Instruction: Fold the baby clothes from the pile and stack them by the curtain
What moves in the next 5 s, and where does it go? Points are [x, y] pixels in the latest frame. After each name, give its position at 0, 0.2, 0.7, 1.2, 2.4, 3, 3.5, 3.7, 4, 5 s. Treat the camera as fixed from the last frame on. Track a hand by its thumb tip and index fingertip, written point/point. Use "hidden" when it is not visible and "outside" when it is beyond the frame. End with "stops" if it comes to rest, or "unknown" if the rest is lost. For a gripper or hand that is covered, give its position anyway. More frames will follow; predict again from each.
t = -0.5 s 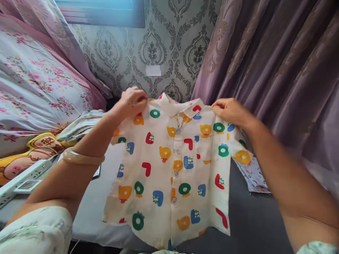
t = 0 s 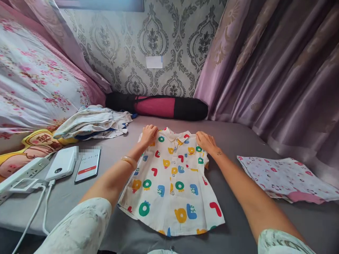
white baby shirt with colorful letters: [173, 178] [173, 179] [173, 167] [172, 168] [172, 167] [171, 166] [171, 167] [171, 167] [171, 167] [173, 165]
left hand: [157, 130]/[158, 132] [158, 131]/[158, 132] [158, 127]/[159, 128] [162, 127]/[161, 131] [183, 132]/[185, 134] [195, 141]/[192, 135] [195, 141]/[192, 135] [195, 141]/[191, 135] [195, 141]/[192, 135] [151, 125]/[152, 127]
right hand: [198, 136]/[196, 137] [197, 136]/[196, 138] [194, 131]/[193, 132] [188, 130]/[188, 134] [202, 129]/[199, 135] [198, 132]/[202, 134] [209, 136]/[208, 135] [211, 137]/[210, 137] [212, 140]/[212, 140] [177, 134]/[181, 130]

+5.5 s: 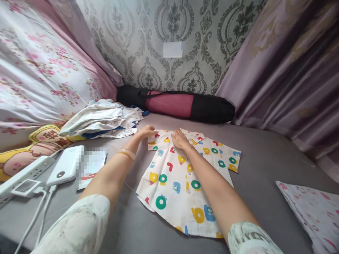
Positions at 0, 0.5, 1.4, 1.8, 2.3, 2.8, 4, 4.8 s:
white baby shirt with colorful letters: [186, 177] [187, 176] [187, 171] [187, 173] [186, 172] [184, 170] [183, 173] [180, 172]
left hand: [158, 132]/[155, 132] [150, 130]/[150, 129] [145, 159]/[140, 162] [148, 184]/[142, 177] [144, 184]/[143, 181] [168, 171]/[169, 158] [236, 173]/[231, 175] unknown
right hand: [172, 134]/[174, 130] [169, 136]/[174, 131] [217, 158]/[214, 158] [233, 202]/[238, 214] [234, 207]/[236, 210] [198, 186]/[200, 170] [235, 200]/[237, 204] [233, 211]/[232, 214]

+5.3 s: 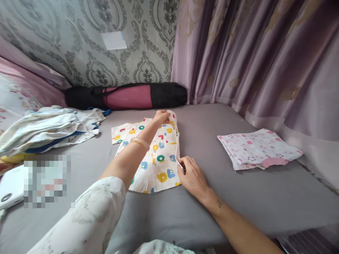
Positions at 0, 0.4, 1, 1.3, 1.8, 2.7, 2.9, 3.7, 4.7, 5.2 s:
left hand: [170, 116]/[171, 115] [157, 124]/[156, 123] [166, 150]/[168, 145] [175, 175]/[175, 162] [174, 177]/[178, 164] [164, 167]/[164, 157] [161, 165]/[162, 156] [158, 165]/[159, 155] [153, 165]/[158, 159] [136, 161]/[141, 155]
right hand: [182, 166]/[179, 167] [176, 174]/[171, 172] [166, 134]/[164, 130] [156, 127]/[158, 123] [155, 127]/[158, 122] [149, 128]/[151, 123] [148, 129]/[149, 124] [163, 127]/[166, 122] [164, 153]/[167, 142] [162, 164]/[166, 155]

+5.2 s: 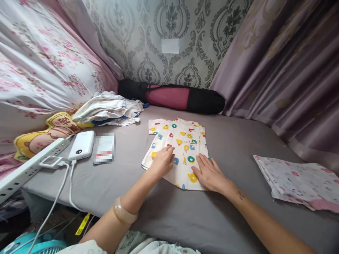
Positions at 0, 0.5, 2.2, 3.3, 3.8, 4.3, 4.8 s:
white baby shirt with colorful letters: [179, 150] [179, 153] [180, 150] [187, 154] stops
left hand: [172, 156]/[176, 151] [151, 155]/[152, 153] [154, 154]/[154, 154] [175, 169]/[173, 168] [173, 166]/[174, 155] [172, 169]/[175, 157] [174, 166]/[177, 155]
right hand: [193, 166]/[196, 158] [168, 127]/[169, 124] [164, 119]/[162, 120] [191, 131]/[190, 130] [169, 125]/[171, 122] [169, 125]/[172, 121] [173, 124]/[176, 120]

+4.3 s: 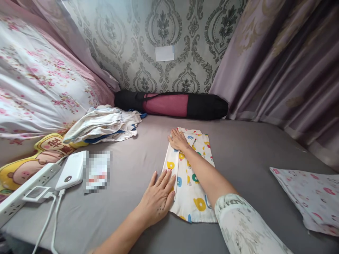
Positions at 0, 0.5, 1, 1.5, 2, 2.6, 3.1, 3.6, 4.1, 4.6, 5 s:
left hand: [174, 193]/[177, 177] [176, 190]/[179, 175] [176, 191]/[179, 177] [177, 194]/[180, 178] [177, 192]/[179, 178] [177, 191]/[178, 178] [181, 191]/[177, 171] [185, 199]/[184, 177] [173, 203]/[176, 180] [164, 207]/[170, 200] [159, 198]/[170, 195]
right hand: [169, 136]/[171, 131] [173, 136]/[176, 130] [174, 133]/[177, 128] [180, 132]/[183, 127] [187, 135]/[191, 131] [180, 146]/[181, 139] [174, 159]/[172, 150] [193, 190]/[192, 172] [209, 200]/[204, 179] [223, 224]/[212, 211] [229, 215]/[213, 204]

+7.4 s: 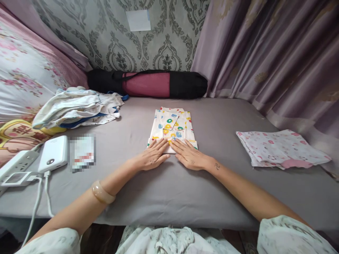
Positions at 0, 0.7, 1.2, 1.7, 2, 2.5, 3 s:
left hand: [169, 156]/[171, 142] [161, 151]/[163, 139] [160, 151]/[161, 139] [168, 162]/[172, 148] [161, 153]/[165, 149] [161, 145]/[161, 146] [148, 147]/[160, 142]
right hand: [175, 156]/[169, 145] [182, 152]/[178, 140] [185, 150]/[182, 139] [176, 161]/[169, 149] [182, 157]/[178, 145] [189, 151]/[181, 143] [199, 148]/[185, 141]

